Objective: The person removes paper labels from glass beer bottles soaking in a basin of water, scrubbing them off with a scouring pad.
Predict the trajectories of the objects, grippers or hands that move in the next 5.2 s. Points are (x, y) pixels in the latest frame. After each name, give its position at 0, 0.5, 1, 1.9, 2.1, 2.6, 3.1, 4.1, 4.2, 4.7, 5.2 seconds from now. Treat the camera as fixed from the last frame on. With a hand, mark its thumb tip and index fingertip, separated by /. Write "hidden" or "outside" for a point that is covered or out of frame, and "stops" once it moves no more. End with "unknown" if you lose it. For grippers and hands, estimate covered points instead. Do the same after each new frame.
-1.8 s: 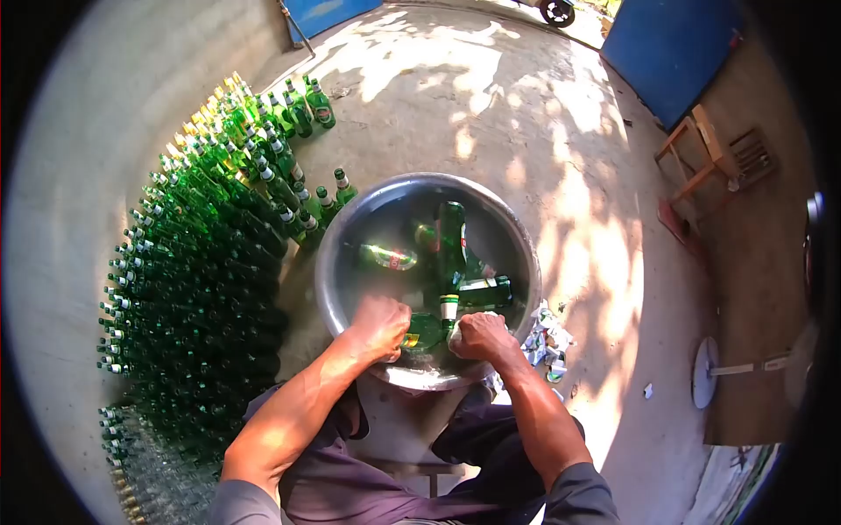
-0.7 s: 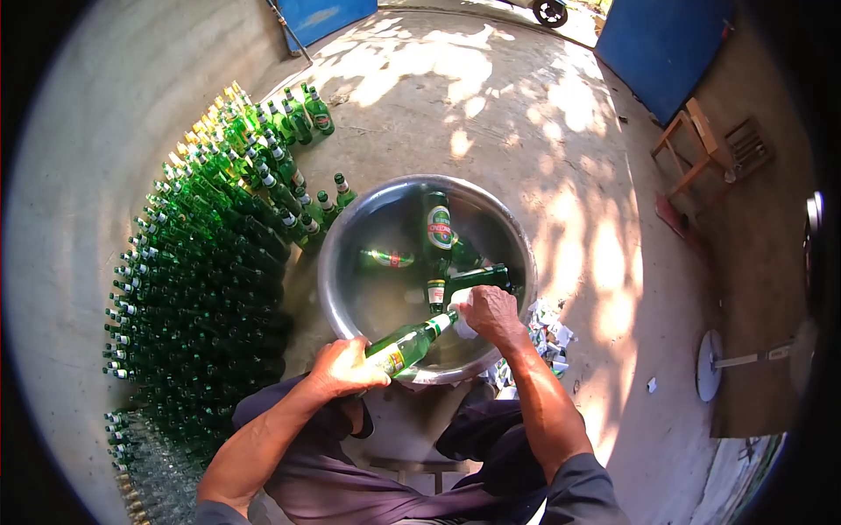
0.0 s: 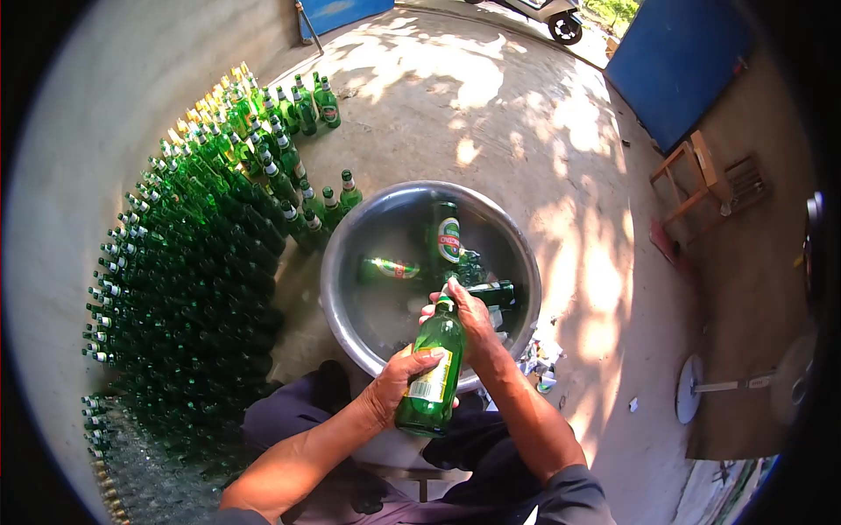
green glass beer bottle: (434, 367) (430, 357) (438, 364) (435, 368) (435, 367) (437, 365) (430, 355) (429, 349) (437, 352) (446, 358) (448, 362)
green glass beer bottle: (448, 239) (448, 239) (448, 239) (448, 227) (446, 227) (438, 225) (404, 216) (342, 214) stops
green glass beer bottle: (490, 294) (490, 294) (490, 294) (490, 294) (490, 294) (490, 294) (490, 294) (490, 294) (448, 315) (467, 313) (434, 313)
yellow paper label: (430, 375) (435, 375) (444, 392) (443, 392) (443, 390) (445, 388) (437, 381) (433, 382) (441, 386) (450, 392) (453, 393)
left hand: (436, 359)/(447, 348) (438, 351)/(446, 341) (450, 368)/(456, 360) (446, 367)/(448, 363) (446, 364)/(447, 362) (448, 364)/(450, 364) (437, 354)/(443, 354) (438, 355)/(439, 345) (445, 361)/(443, 351) (456, 368)/(453, 352) (457, 369)/(453, 361)
right hand: (451, 277)/(434, 296) (433, 277)/(457, 251) (431, 289)/(463, 256) (484, 261)/(486, 225) (487, 263)/(488, 228) (472, 265)/(482, 235) (462, 268)/(457, 237) (437, 308)/(439, 305) (437, 320)/(438, 306) (438, 325)/(442, 320) (419, 324)/(424, 302)

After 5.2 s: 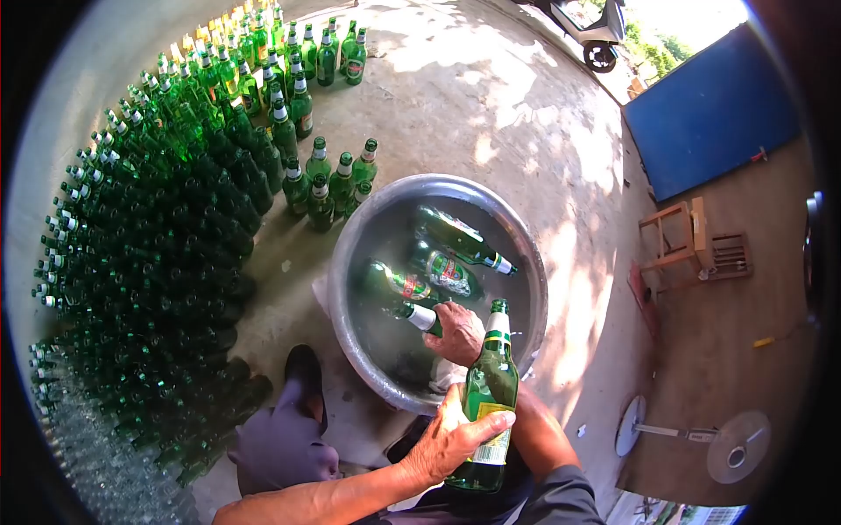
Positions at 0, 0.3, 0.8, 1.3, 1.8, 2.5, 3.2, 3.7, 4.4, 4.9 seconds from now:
green glass beer bottle: (489, 402) (489, 403) (490, 404) (487, 405) (482, 402) (476, 395) (460, 383) (460, 380) (425, 363) (373, 343)
green glass beer bottle: (461, 239) (461, 239) (461, 239) (461, 239) (461, 239) (461, 239) (483, 258) (478, 268) (478, 258) (478, 258)
green glass beer bottle: (460, 335) (464, 325) (463, 321) (433, 323) (413, 319) (398, 309) stops
yellow paper label: (491, 434) (492, 437) (492, 436) (491, 437) (488, 433) (480, 431) (466, 418) (468, 419) (437, 416) (392, 393)
left hand: (506, 414)/(488, 397) (507, 416)/(488, 398) (506, 415)/(488, 398) (505, 417)/(486, 402) (498, 414)/(483, 397) (490, 407)/(478, 397) (476, 391)/(472, 382) (477, 393)/(472, 381) (442, 391)/(441, 366) (384, 370)/(387, 355)
right hand: (428, 335)/(436, 313) (460, 306)/(469, 299) (508, 292)/(506, 307) (505, 344)/(494, 354) (426, 336)/(439, 309) (428, 299)/(449, 284) (421, 261)/(460, 236) (399, 270)/(427, 238) (383, 197)/(397, 183) (364, 185)/(369, 183)

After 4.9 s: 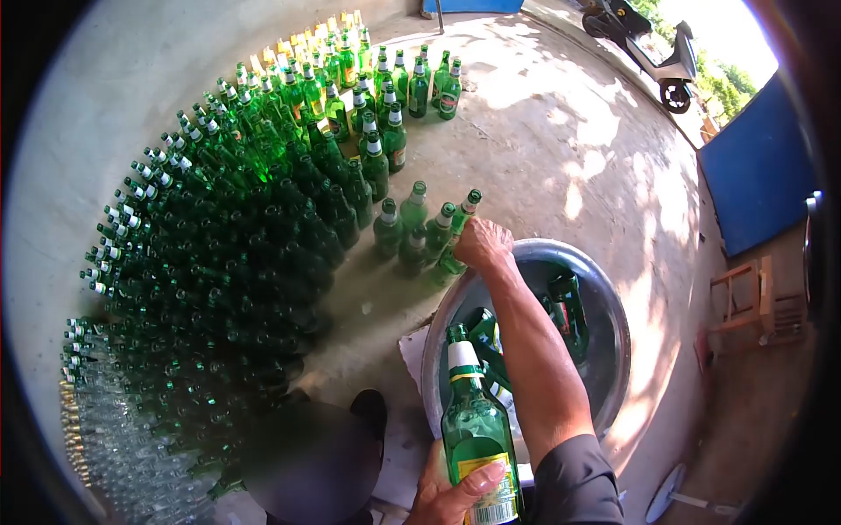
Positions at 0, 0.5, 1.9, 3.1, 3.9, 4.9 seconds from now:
green glass beer bottle: (477, 440) (493, 449) (520, 458) (515, 456) (511, 460) (526, 469)
green glass beer bottle: (451, 260) (450, 261) (605, 297) (571, 321) (567, 322) (567, 330)
yellow paper label: (489, 490) (502, 488) (523, 479) (519, 477) (515, 483) (529, 503)
left hand: (487, 471)/(487, 450) (503, 465)/(499, 448) (530, 464)/(528, 444) (523, 460)/(520, 440) (518, 467)/(519, 441) (542, 492)/(531, 461)
right hand: (467, 243)/(471, 239) (460, 236)/(474, 236) (666, 343)/(654, 350) (519, 350)/(508, 351) (522, 353)/(514, 352) (531, 342)/(544, 338)

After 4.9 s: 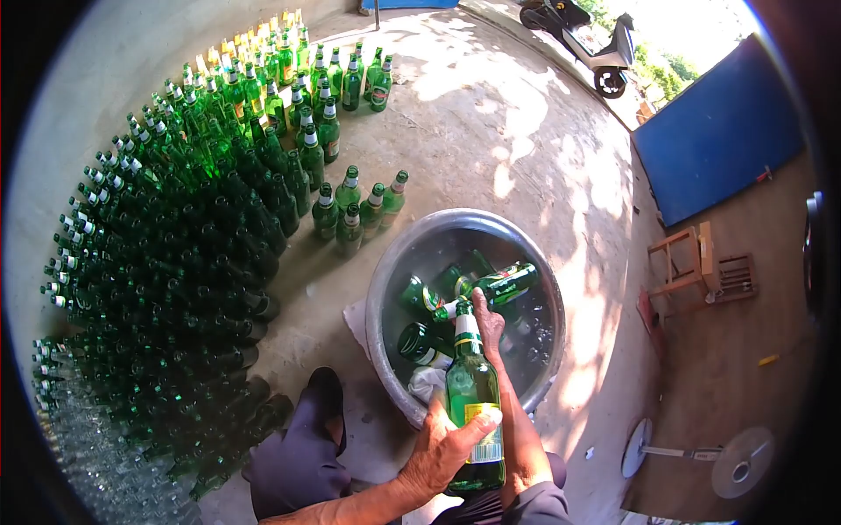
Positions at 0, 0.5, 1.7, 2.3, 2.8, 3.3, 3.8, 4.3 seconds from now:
green glass beer bottle: (473, 400) (476, 400) (478, 401) (484, 409) (480, 405) (479, 403) (474, 398) (480, 384)
green glass beer bottle: (497, 287) (476, 262) (473, 255) stops
yellow paper label: (484, 433) (486, 432) (486, 429) (492, 429) (489, 427) (488, 424) (483, 415) (485, 403)
left hand: (492, 417)/(477, 395) (495, 413)/(479, 401) (496, 411)/(481, 399) (505, 412)/(491, 402) (498, 409)/(487, 399) (497, 408)/(485, 400) (490, 398)/(480, 386) (495, 387)/(485, 364)
right hand: (465, 302)/(477, 299) (450, 272)/(448, 289) (498, 307)/(488, 315) (550, 287)/(531, 283) (510, 343)/(512, 346) (493, 301)/(477, 297) (509, 333)/(495, 333) (494, 361)/(492, 330)

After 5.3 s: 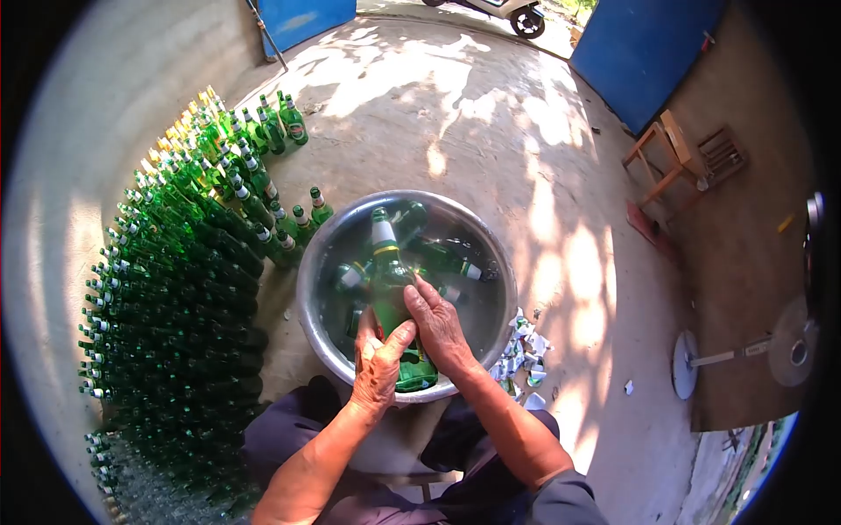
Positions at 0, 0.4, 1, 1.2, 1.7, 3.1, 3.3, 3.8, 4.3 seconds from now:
green glass beer bottle: (397, 302) (385, 298) stops
left hand: (413, 323)/(405, 304) (378, 309)/(384, 297) (378, 310)/(381, 298) unknown
right hand: (409, 286)/(405, 274) (404, 309)/(411, 287) (406, 308)/(406, 291) (405, 308)/(406, 295) (404, 306)/(403, 296) (408, 322)/(413, 306) (414, 322)/(415, 314) stops

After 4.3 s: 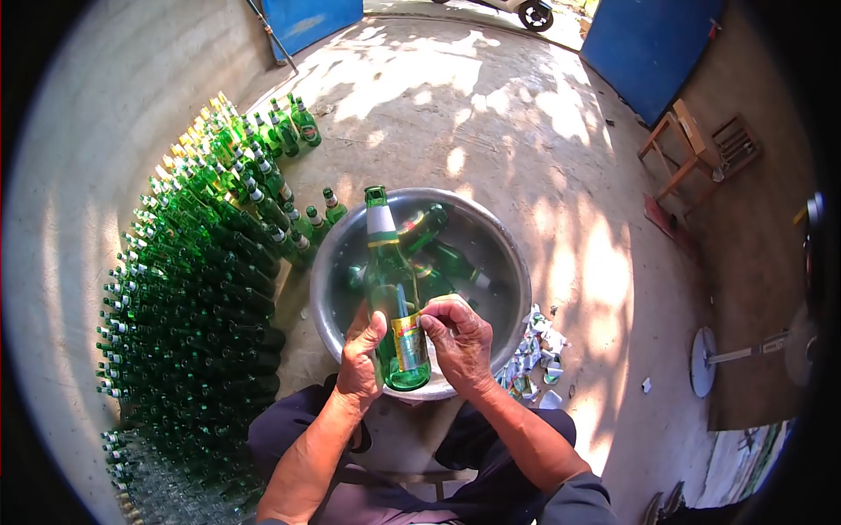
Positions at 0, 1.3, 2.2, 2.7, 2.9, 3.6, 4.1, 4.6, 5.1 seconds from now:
yellow paper label: (409, 343) (409, 341) (409, 338) (408, 336) (406, 337) (401, 339) (404, 339) (457, 325) (539, 329)
left hand: (377, 313)/(389, 289) (377, 310)/(395, 292) (374, 305)/(395, 294) (373, 303)/(398, 297) (371, 302)/(395, 296) (362, 298)/(390, 299) (355, 295)/(391, 293) (352, 293)/(393, 296) (360, 297)/(399, 302)
right hand: (420, 320)/(425, 316) (423, 313)/(429, 314) (417, 316)/(419, 306) (419, 317)/(425, 316) (417, 321)/(423, 319) (415, 330)/(421, 328) (425, 333)/(428, 335) (480, 314)/(482, 317) (556, 325)/(552, 323)

